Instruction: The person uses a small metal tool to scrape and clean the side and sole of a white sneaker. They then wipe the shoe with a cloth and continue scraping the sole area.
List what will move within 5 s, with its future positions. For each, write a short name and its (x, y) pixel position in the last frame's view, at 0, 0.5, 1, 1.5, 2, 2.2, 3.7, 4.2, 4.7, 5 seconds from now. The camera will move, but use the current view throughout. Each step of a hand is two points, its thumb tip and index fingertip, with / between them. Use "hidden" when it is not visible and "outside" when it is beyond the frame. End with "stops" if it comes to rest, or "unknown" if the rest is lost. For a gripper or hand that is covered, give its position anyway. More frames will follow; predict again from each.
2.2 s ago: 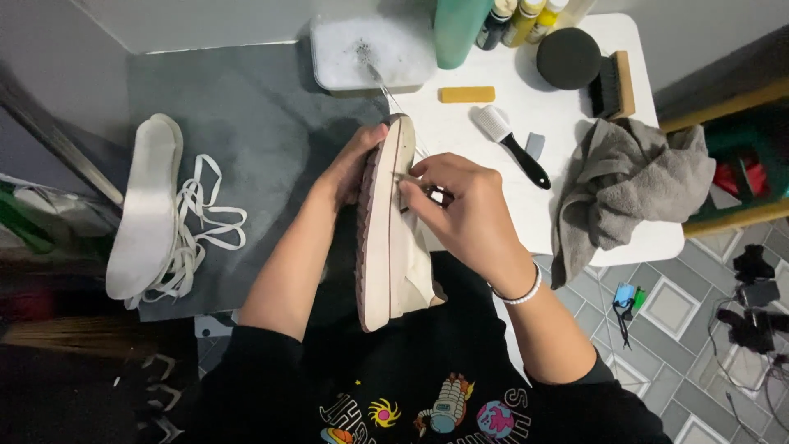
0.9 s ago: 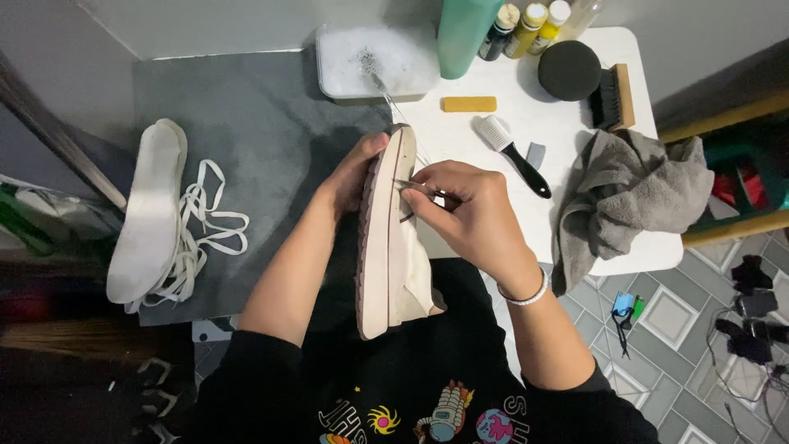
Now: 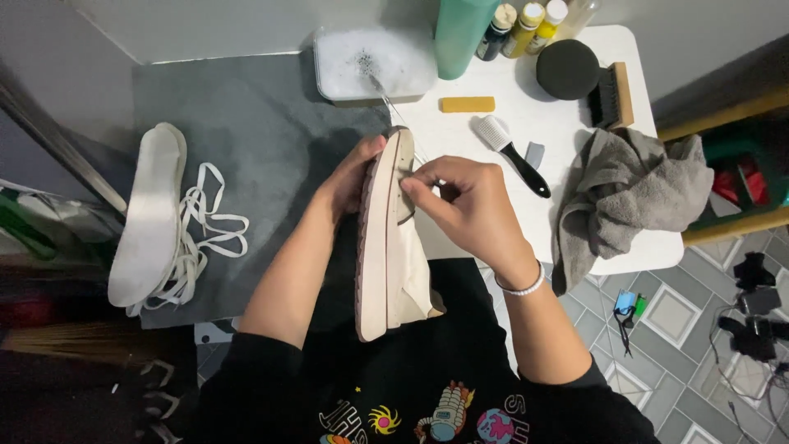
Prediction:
small metal thread snips: (428, 183) (423, 174) (427, 168) (428, 169) (432, 167) (431, 146) (434, 164) (427, 182) (420, 214) (422, 219)
right hand: (409, 177)/(413, 192) (406, 172)/(406, 186) (414, 169)/(415, 180) (411, 168)/(415, 183) (411, 157)/(416, 174) (418, 145)/(420, 161) (417, 163)/(419, 180) (410, 178)/(419, 196) (402, 212)/(418, 230) (408, 220)/(422, 238)

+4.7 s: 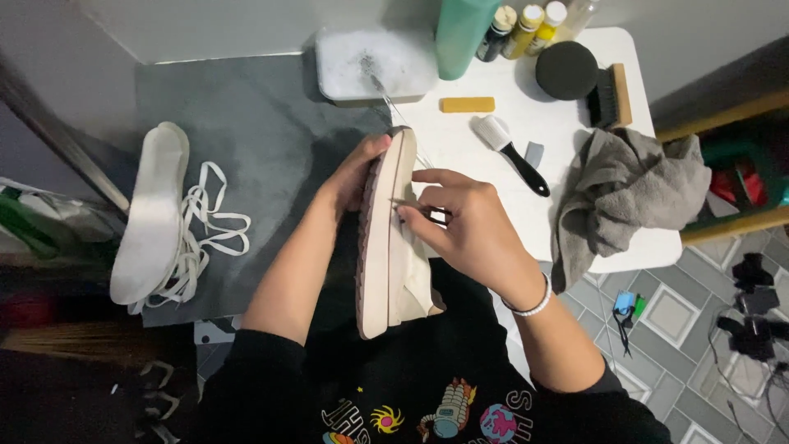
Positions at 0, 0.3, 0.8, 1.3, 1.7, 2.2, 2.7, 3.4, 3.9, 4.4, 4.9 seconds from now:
white sneaker: (393, 241) (394, 238) (394, 237) (395, 238) (395, 238) (394, 238) (395, 238) (401, 250) (345, 361) (356, 332) (359, 355)
small metal thread snips: (423, 210) (425, 214) (425, 209) (428, 205) (430, 200) (426, 213) (431, 204) (519, 235) (522, 260) (470, 284) (415, 404)
left hand: (398, 125)/(378, 158) (396, 123)/(379, 156) (398, 125)/(392, 157) (401, 128)/(393, 158) (401, 128)/(388, 156) (404, 127)/(393, 157) (404, 128)/(401, 157) (413, 152)/(401, 160) (311, 403)/(344, 291) (384, 377)/(335, 308) (388, 418)/(333, 343)
right hand: (406, 207)/(421, 225) (411, 215)/(424, 233) (407, 204)/(423, 224) (411, 198)/(419, 218) (414, 195)/(418, 210) (409, 207)/(418, 220) (413, 197)/(421, 209) (503, 227)/(495, 246) (506, 253)/(492, 268) (463, 285)/(458, 301) (402, 407)/(402, 395)

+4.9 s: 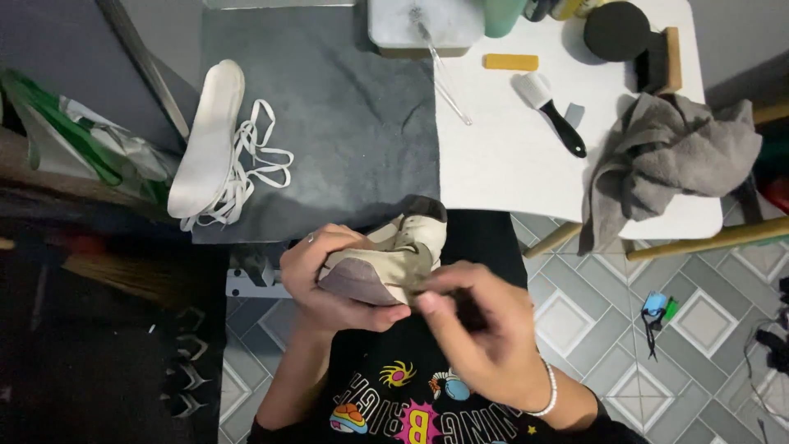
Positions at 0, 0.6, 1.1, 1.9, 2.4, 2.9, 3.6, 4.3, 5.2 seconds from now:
white sneaker: (388, 257) (386, 272) (391, 268) (398, 258) (399, 244) (435, 164) (431, 174) (423, 188) (428, 187)
small metal thread snips: (436, 297) (436, 292) (444, 293) (450, 280) (479, 276) hidden hidden (469, 142) (468, 143)
left hand: (411, 310)/(365, 246) (390, 319)/(340, 255) (381, 330)/(332, 266) (389, 327)/(343, 274) (386, 303)/(340, 227) (386, 100)/(400, 48) (441, 88)/(424, 105) (448, 99)/(426, 122) (448, 102)/(425, 123)
right hand: (425, 298)/(426, 289) (426, 295)/(426, 305) (431, 301)/(432, 313) (438, 283)/(437, 298) (458, 274)/(461, 288) (521, 193)/(498, 192) (490, 200)/(480, 217) (458, 141)/(458, 146) (455, 136)/(459, 147)

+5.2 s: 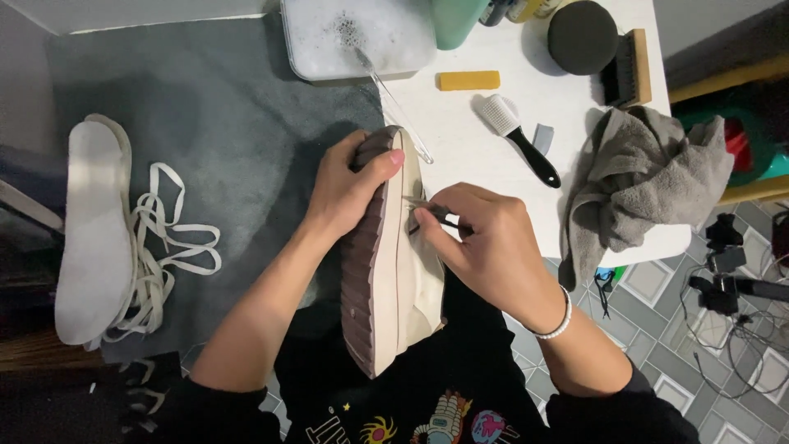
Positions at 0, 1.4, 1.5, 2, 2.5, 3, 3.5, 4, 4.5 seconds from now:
small metal thread snips: (438, 213) (433, 211) (431, 217) (430, 215) (428, 221) (429, 213) (426, 224) (426, 216) (426, 217)
left hand: (404, 155)/(378, 172) (396, 155)/(378, 167) (394, 156)/(377, 167) (400, 150)/(374, 170) (393, 152)/(370, 170) (394, 154)/(375, 169) (386, 155)/(368, 170) stops
right hand: (421, 208)/(427, 216) (416, 208)/(423, 213) (411, 213)/(416, 217) (415, 211)/(421, 214) (408, 216)/(412, 220) (412, 211)/(418, 214) (406, 221)/(413, 223) (411, 213)/(416, 219) (409, 214)/(412, 220)

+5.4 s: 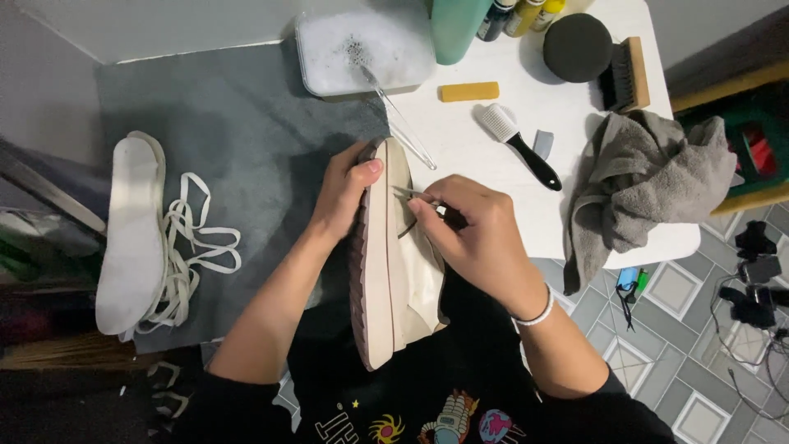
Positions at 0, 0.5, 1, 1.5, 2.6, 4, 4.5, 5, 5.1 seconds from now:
small metal thread snips: (428, 201) (421, 206) (420, 205) (424, 200) (427, 172) (423, 156) (423, 160) (422, 147) (423, 154)
right hand: (414, 199)/(419, 208) (407, 201)/(410, 209) (404, 203)/(409, 212) (404, 194)/(408, 206) (406, 166)/(413, 177) (410, 156)/(406, 161) (405, 162)/(408, 169) (410, 149)/(411, 159) (404, 152)/(407, 162)

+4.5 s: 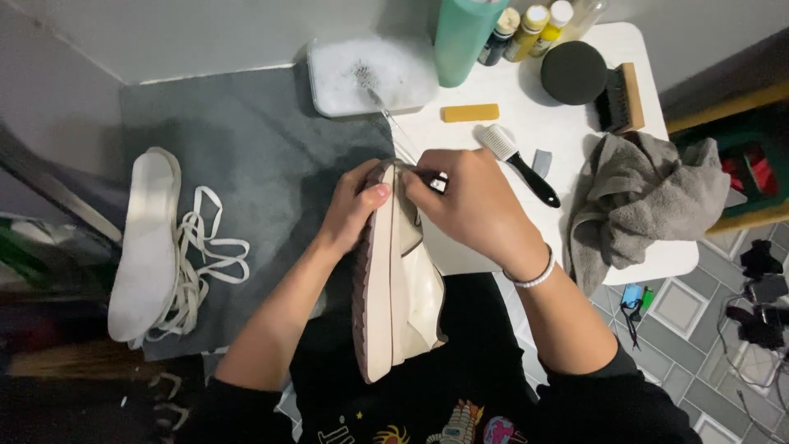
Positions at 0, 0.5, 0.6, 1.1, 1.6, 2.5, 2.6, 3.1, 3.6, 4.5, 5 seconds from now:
small metal thread snips: (425, 175) (424, 164) (425, 170) (425, 178) (425, 199) (424, 218) (425, 227) (423, 236) (423, 243) (425, 238) (423, 233)
right hand: (408, 177)/(411, 184) (413, 166)/(414, 174) (407, 168)/(410, 177) (409, 177)/(412, 183) (412, 200)/(414, 205) (419, 223)/(419, 224) (419, 233)/(419, 234) (414, 236)/(413, 232) (416, 248)/(419, 245) (414, 241)/(419, 240) (414, 241)/(423, 239)

